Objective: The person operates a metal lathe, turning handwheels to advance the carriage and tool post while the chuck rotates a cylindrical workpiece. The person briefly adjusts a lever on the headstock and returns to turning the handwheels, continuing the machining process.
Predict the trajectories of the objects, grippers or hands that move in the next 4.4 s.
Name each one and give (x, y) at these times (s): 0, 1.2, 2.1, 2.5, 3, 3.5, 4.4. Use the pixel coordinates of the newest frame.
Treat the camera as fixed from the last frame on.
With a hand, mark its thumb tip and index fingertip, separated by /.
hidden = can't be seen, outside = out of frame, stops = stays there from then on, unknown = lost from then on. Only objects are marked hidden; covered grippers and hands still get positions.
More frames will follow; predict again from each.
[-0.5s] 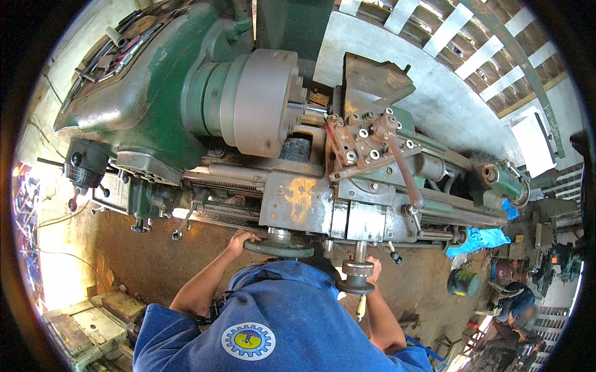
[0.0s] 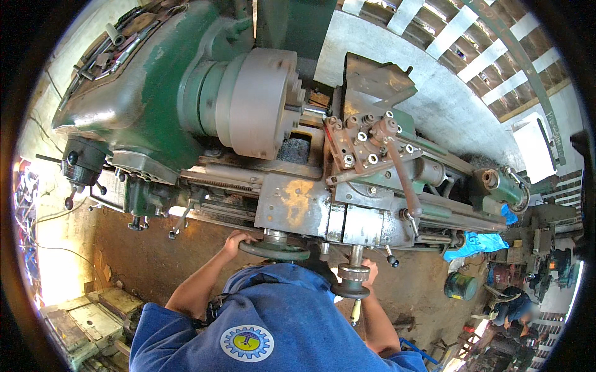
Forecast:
large green carriage handwheel: (275, 251) (272, 250) (279, 254) (284, 255) (294, 253) (308, 246) (309, 254)
left hand: (246, 236)/(246, 244) (292, 264)/(286, 258) (302, 260)/(297, 263) (308, 264)/(305, 264) (299, 256)/(295, 258) (314, 266)/(308, 257) (191, 229)/(186, 229)
right hand: (356, 261)/(362, 268) (362, 256)/(365, 262) (367, 259)/(370, 265) (372, 263)/(373, 268) (373, 254)/(378, 251) (387, 273)/(392, 270) (286, 305)/(296, 304)

